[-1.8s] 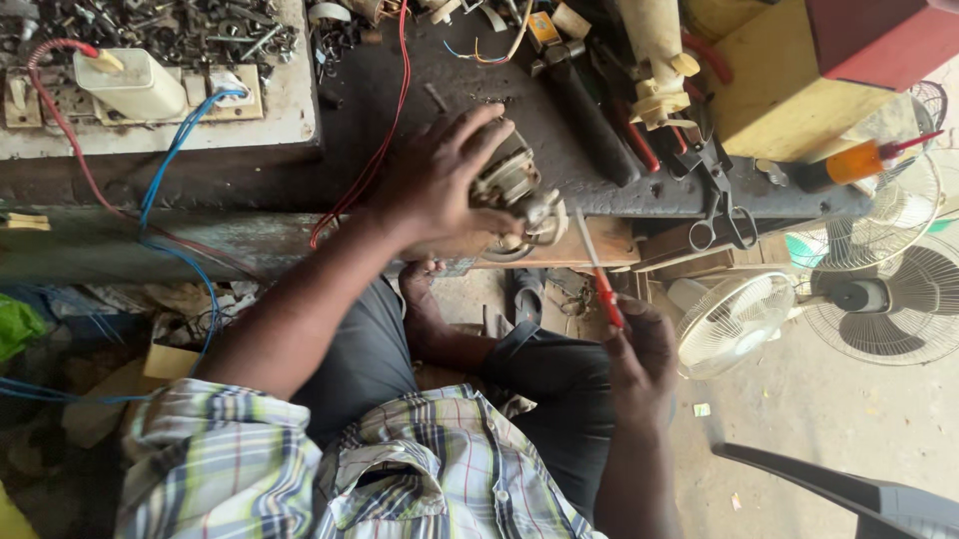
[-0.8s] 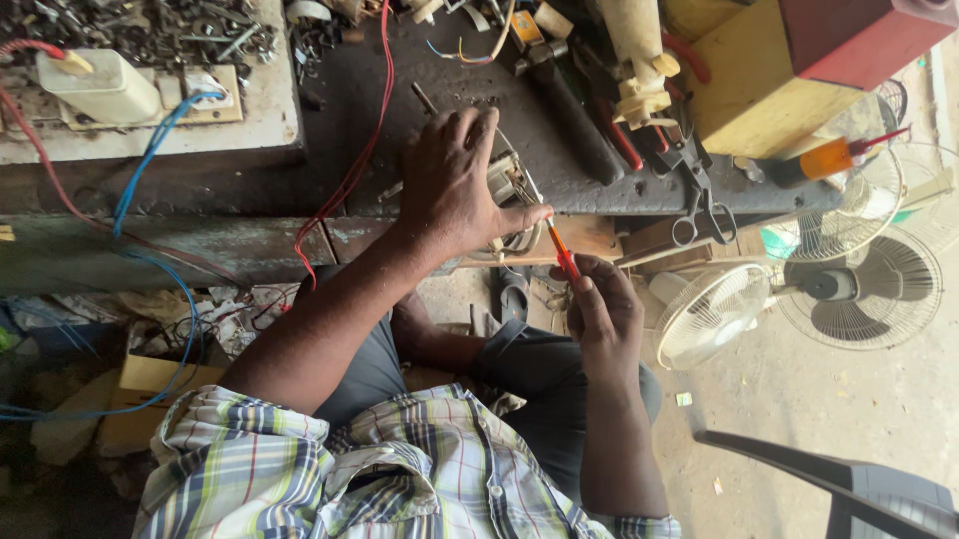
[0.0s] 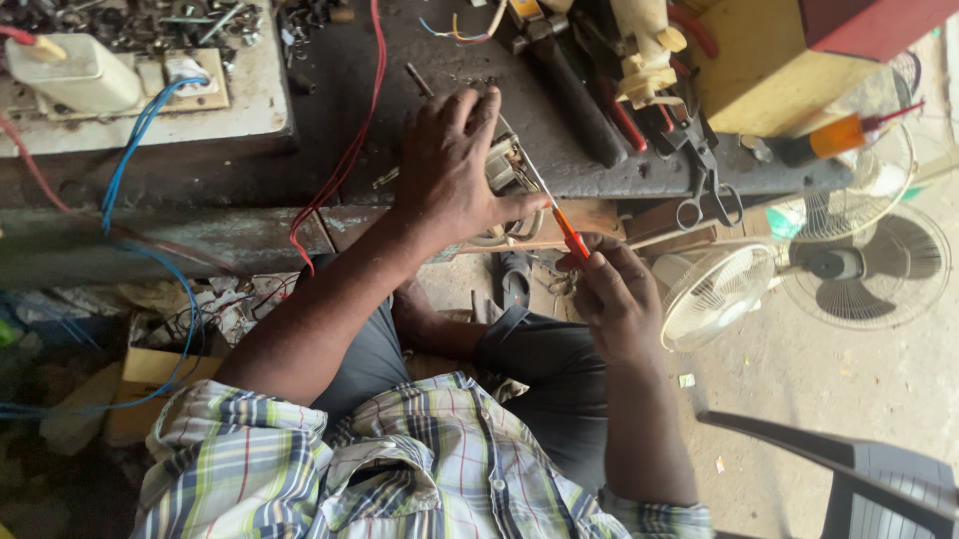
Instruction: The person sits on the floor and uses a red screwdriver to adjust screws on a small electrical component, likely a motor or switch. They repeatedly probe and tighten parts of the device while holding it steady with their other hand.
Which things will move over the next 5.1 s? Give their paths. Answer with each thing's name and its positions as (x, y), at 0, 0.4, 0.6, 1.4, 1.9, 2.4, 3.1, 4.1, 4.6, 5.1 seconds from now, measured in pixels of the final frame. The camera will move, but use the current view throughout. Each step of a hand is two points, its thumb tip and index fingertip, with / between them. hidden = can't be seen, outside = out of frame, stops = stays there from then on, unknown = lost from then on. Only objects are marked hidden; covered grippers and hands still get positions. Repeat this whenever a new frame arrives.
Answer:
red-handled screwdriver: (556, 211) (562, 210) (560, 210) (570, 196) (562, 200) (566, 191) (563, 189) (548, 191) (554, 192) (562, 193)
left hand: (546, 202)/(490, 88) (539, 215)/(493, 90) (534, 212)/(491, 90) (539, 205)/(484, 88) (534, 202)/(481, 85) (541, 194)/(470, 81) stops
right hand: (596, 257)/(580, 244) (588, 250)/(580, 239) (584, 250)/(582, 234) (624, 243)/(632, 234) (593, 260)/(611, 248) (631, 229)/(652, 216) (621, 246)/(646, 229) (616, 251)/(616, 232) (610, 252)/(628, 230) (608, 263)/(643, 241)

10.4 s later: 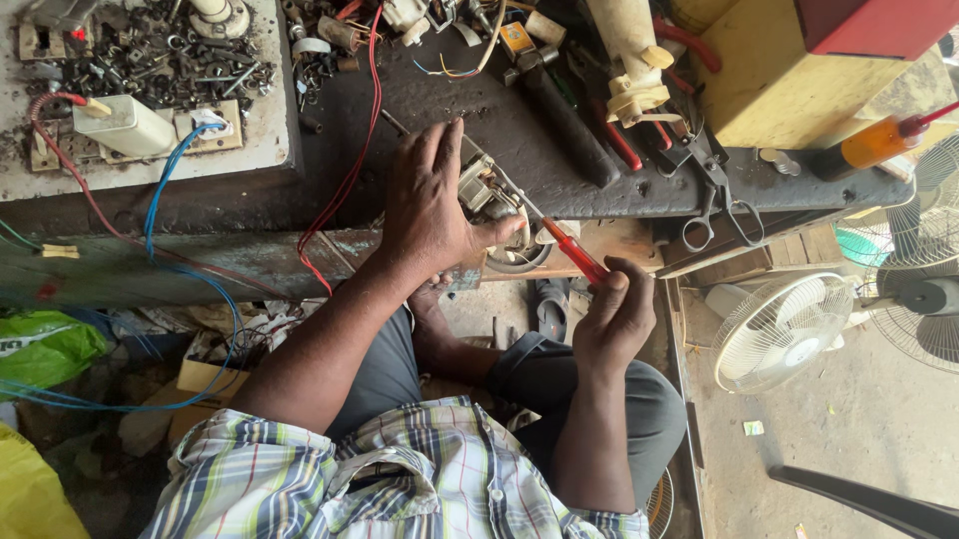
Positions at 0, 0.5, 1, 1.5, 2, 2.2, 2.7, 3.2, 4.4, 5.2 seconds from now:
right hand: (613, 276)/(615, 262) (601, 275)/(624, 257) (593, 284)/(632, 262) (600, 284)/(628, 271) (610, 276)/(627, 261) (599, 282)/(628, 266) (600, 286)/(625, 269) (612, 270)/(622, 251) (614, 275)/(622, 258) (601, 285)/(629, 270)

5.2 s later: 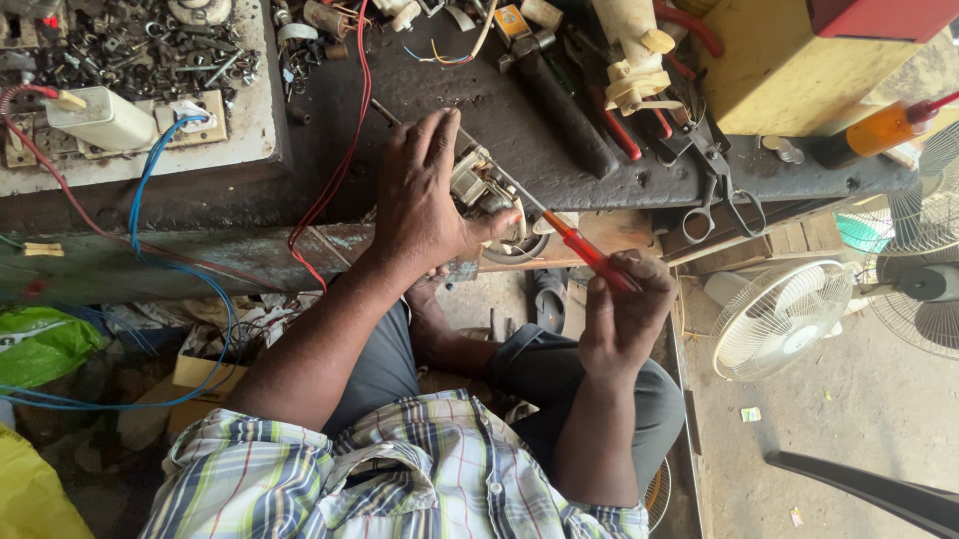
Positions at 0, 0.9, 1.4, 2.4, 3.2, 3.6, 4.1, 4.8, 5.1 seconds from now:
left hand: (518, 216)/(448, 110) (518, 214)/(448, 113) (517, 216)/(452, 114) (517, 221)/(493, 149) stops

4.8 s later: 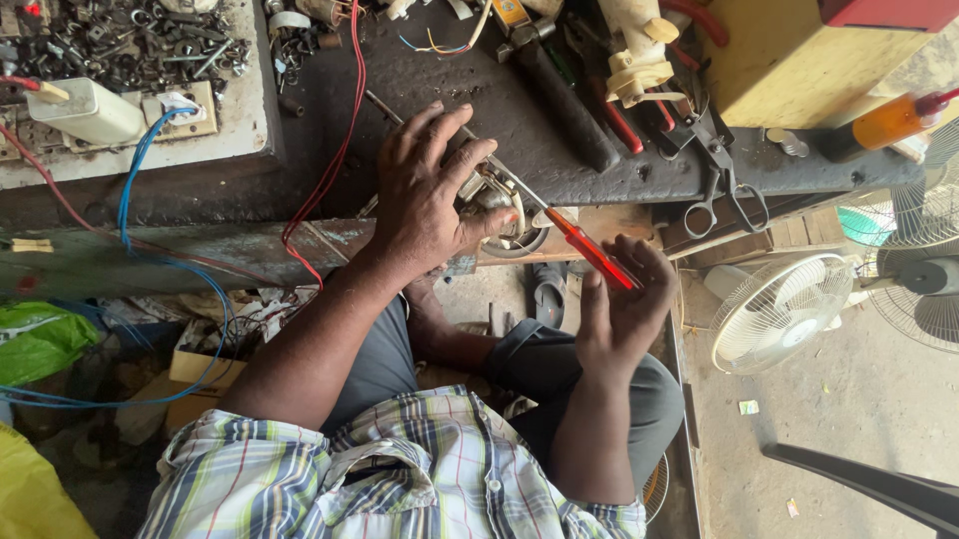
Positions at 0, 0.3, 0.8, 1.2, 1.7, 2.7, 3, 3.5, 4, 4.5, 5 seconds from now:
red-handled screwdriver: (548, 211) (550, 210) (547, 210) (549, 210) (547, 213) (551, 213) (549, 214) (549, 214) (545, 216) (555, 215) (551, 162)
long thin metal bolt: (472, 135) (471, 133) (472, 134) (470, 135) (471, 137) (474, 138) (474, 139) (475, 140) (473, 138) (477, 146) (480, 155)
left hand: (515, 214)/(487, 144) (514, 213)/(488, 143) (513, 213)/(487, 144) (513, 213)/(486, 144) (514, 215)/(486, 145) (514, 214)/(488, 144) (516, 215)/(492, 147) (515, 215)/(493, 147) (515, 215)/(489, 143) (515, 215)/(477, 128) (497, 241)/(460, 135)
right hand: (596, 273)/(637, 251) (613, 270)/(635, 252) (620, 270)/(625, 253) (601, 267)/(637, 246) (608, 280)/(639, 261) (622, 270)/(621, 258) (621, 270)/(620, 259) (604, 276)/(624, 271) (618, 274)/(626, 257) (616, 265)/(623, 249) (586, 228)/(584, 203)

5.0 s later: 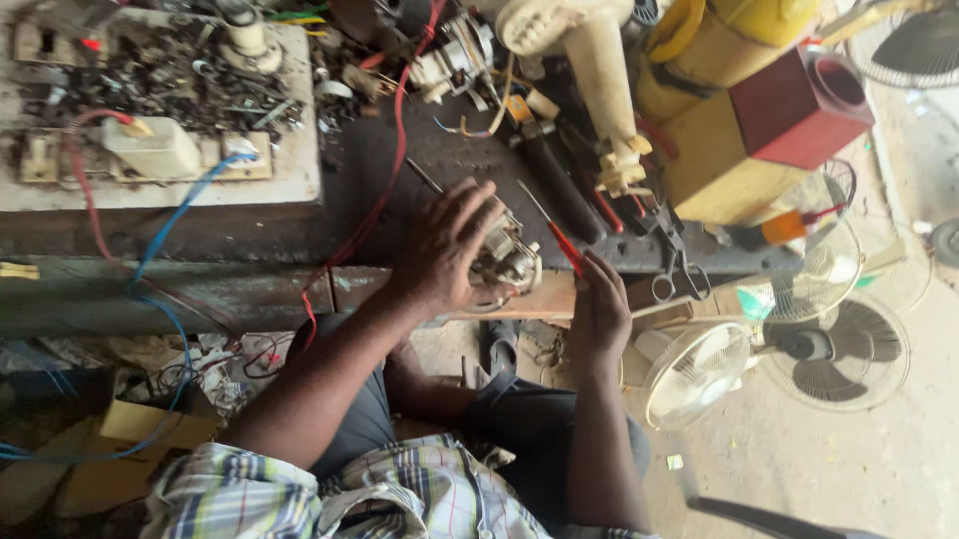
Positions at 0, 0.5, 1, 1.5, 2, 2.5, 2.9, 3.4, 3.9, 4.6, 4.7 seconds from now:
red-handled screwdriver: (551, 226) (500, 143) stops
long thin metal bolt: (511, 217) (518, 221) (515, 220) (520, 223) (521, 224) (520, 222) (520, 221) (524, 225) (525, 227) (532, 236) (538, 244)
right hand: (584, 283)/(584, 262) (539, 231)/(538, 226) (529, 234)/(532, 229) (534, 231)/(537, 238) (536, 229)/(544, 242) (532, 233)/(536, 241) (536, 230)/(538, 239) (532, 237)/(535, 241) (534, 239)/(540, 243) (551, 254)/(554, 253) (555, 260)/(558, 261)

